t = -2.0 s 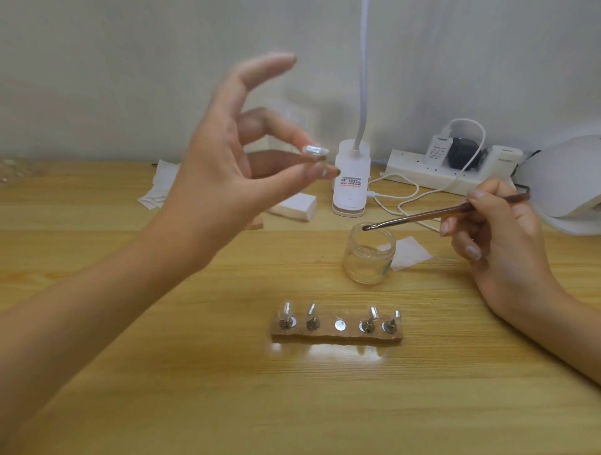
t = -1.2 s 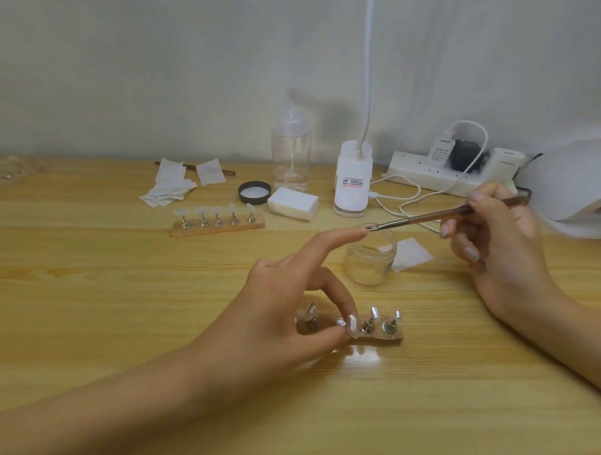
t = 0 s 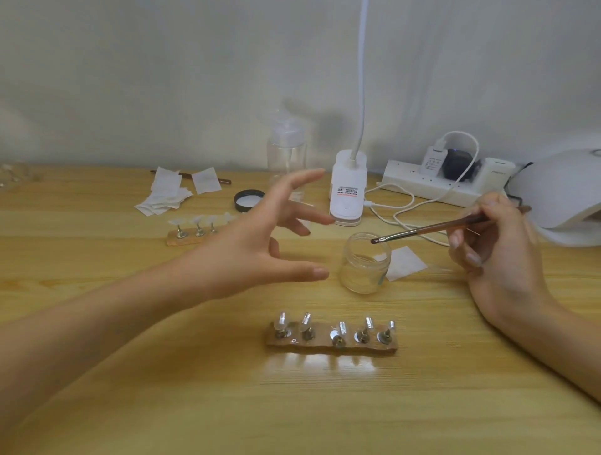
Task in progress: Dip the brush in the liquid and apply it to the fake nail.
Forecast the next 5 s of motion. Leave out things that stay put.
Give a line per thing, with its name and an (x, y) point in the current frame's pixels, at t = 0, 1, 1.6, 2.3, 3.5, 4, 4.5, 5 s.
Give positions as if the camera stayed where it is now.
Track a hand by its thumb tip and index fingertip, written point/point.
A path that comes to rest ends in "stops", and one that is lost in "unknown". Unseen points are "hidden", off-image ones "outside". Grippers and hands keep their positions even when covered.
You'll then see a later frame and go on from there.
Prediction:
brown-handled nail brush: (451, 224) (460, 224) (465, 221) (513, 147) hidden (470, 318) stops
fake nail on a metal stand: (340, 336) (340, 336) (340, 336) (340, 336) (340, 336) (340, 336) (339, 327) (381, 333)
wooden holder with fake nails: (332, 338) (332, 338) (332, 338) (332, 338) (332, 338) (332, 338) (329, 338) (373, 340)
left hand: (339, 279)/(331, 170) (358, 275)/(358, 188) (357, 275)/(359, 190) (358, 274)/(358, 186) (294, 179)/(324, 169) (287, 172)/(316, 168) (289, 176)/(318, 168) (296, 178)/(321, 168)
right hand: (478, 199)/(482, 218) (481, 211)/(482, 206) (489, 213)/(491, 203) (547, 107)/(513, 129) (374, 345)/(347, 266) (338, 351)/(326, 240) (323, 333)/(311, 243) (409, 342)/(408, 230)

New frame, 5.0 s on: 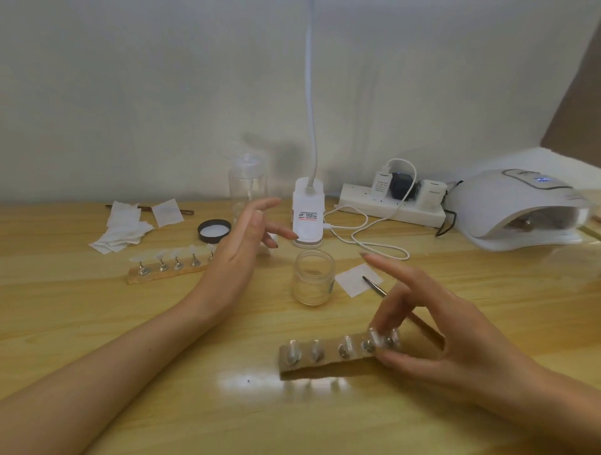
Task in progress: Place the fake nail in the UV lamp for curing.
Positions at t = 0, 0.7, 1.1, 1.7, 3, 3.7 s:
fake nail on a metal stand: (346, 347) (488, 265) stops
wooden holder with fake nails: (339, 355) (484, 269) stops
wooden holder with fake nails: (525, 224) (525, 224) (530, 225) outside outside hidden
left hand: (258, 210)/(281, 198) (491, 342)/(485, 298) (510, 343)/(487, 312) (530, 320)/(495, 304) (528, 322)/(500, 301) (526, 323)/(503, 299)
right hand: (370, 352)/(359, 252) (544, 242)/(524, 235) (527, 231)/(519, 229) (600, 296)/(585, 274) outside (598, 260)/outside

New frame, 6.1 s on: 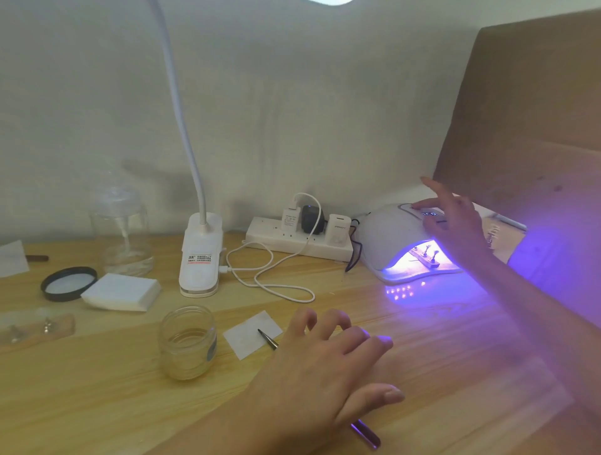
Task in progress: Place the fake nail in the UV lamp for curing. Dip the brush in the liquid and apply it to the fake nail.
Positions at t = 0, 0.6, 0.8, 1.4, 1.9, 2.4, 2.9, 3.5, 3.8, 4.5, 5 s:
brown-handled nail brush: (317, 387) (317, 387) (317, 387) hidden hidden (283, 271) (238, 284) (215, 286) (214, 290) (217, 293) (230, 287)
wooden holder with fake nails: (21, 336) (21, 336) (21, 336) (21, 336) (86, 382) outside outside outside outside outside (158, 438)
fake nail on a metal stand: hidden hidden outside outside (8, 397) outside outside outside outside outside (92, 442)
left hand: (397, 375)/(382, 362) (399, 415)/(397, 388) unknown

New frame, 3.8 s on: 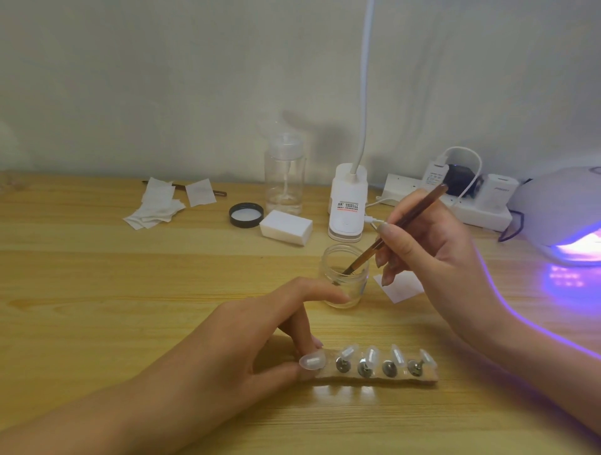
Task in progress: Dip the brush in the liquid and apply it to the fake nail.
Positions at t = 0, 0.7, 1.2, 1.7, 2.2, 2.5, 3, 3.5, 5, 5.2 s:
brown-handled nail brush: (394, 230) (393, 233) (402, 232) (402, 233) (402, 232) (403, 230) (407, 228) (405, 230) (400, 230) (395, 233)
wooden holder with fake nails: (368, 369) (366, 366) (345, 345) (337, 344) stops
fake nail on a metal stand: (313, 363) (318, 359) (301, 331) (300, 337) (292, 271) (304, 237) (317, 259) (323, 260) stops
left hand: (326, 355)/(355, 294) (326, 362)/(350, 294) (307, 339)/(336, 266) (307, 336)/(350, 273) (310, 272)/(313, 192) (313, 251)/(307, 194) (318, 261)/(313, 198) (319, 264)/(317, 205) (323, 264)/(328, 207) (322, 263)/(328, 207)
right hand: (382, 226)/(386, 227) (383, 229)/(388, 230) (417, 215)/(412, 215) (416, 216)/(413, 219) (418, 214)/(411, 216) (423, 211)/(413, 216) (425, 212)/(419, 217) (423, 213)/(419, 217) (417, 209)/(420, 220) (412, 212)/(414, 221)

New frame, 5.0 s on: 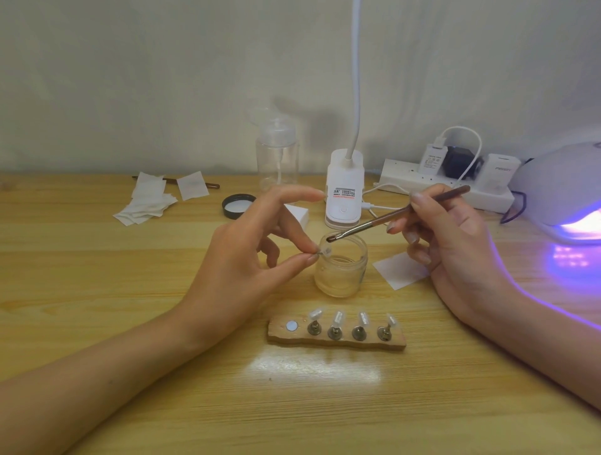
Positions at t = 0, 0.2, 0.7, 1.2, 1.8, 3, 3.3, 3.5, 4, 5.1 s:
left hand: (319, 252)/(322, 191) (319, 251)/(322, 192) (317, 253)/(321, 193) (319, 253)/(320, 192) (325, 261)/(322, 196) (328, 261)/(322, 199) (327, 261)/(323, 201) (327, 261)/(323, 200) (326, 259)/(322, 200) (325, 251)/(330, 195)

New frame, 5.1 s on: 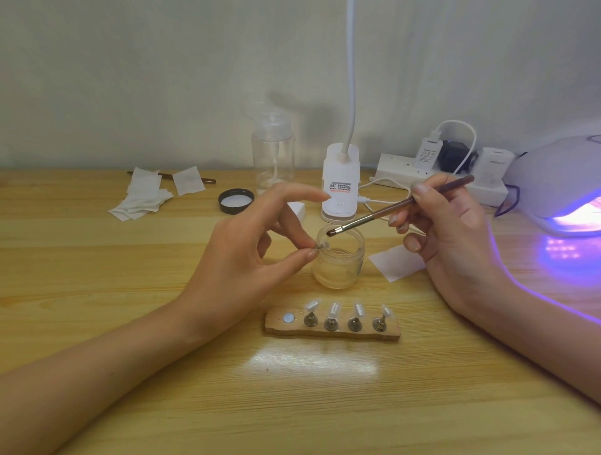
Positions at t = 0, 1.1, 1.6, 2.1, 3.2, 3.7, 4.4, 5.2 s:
brown-handled nail brush: (401, 205) (392, 207) (395, 211) (398, 210) (424, 201) (445, 198) (391, 207) (398, 204)
right hand: (411, 180)/(419, 194) (403, 181)/(412, 193) (403, 188)/(414, 198) (402, 186)/(415, 196) (432, 177)/(445, 185) (447, 182)/(447, 173) (413, 184)/(407, 197) (417, 181)/(418, 194)

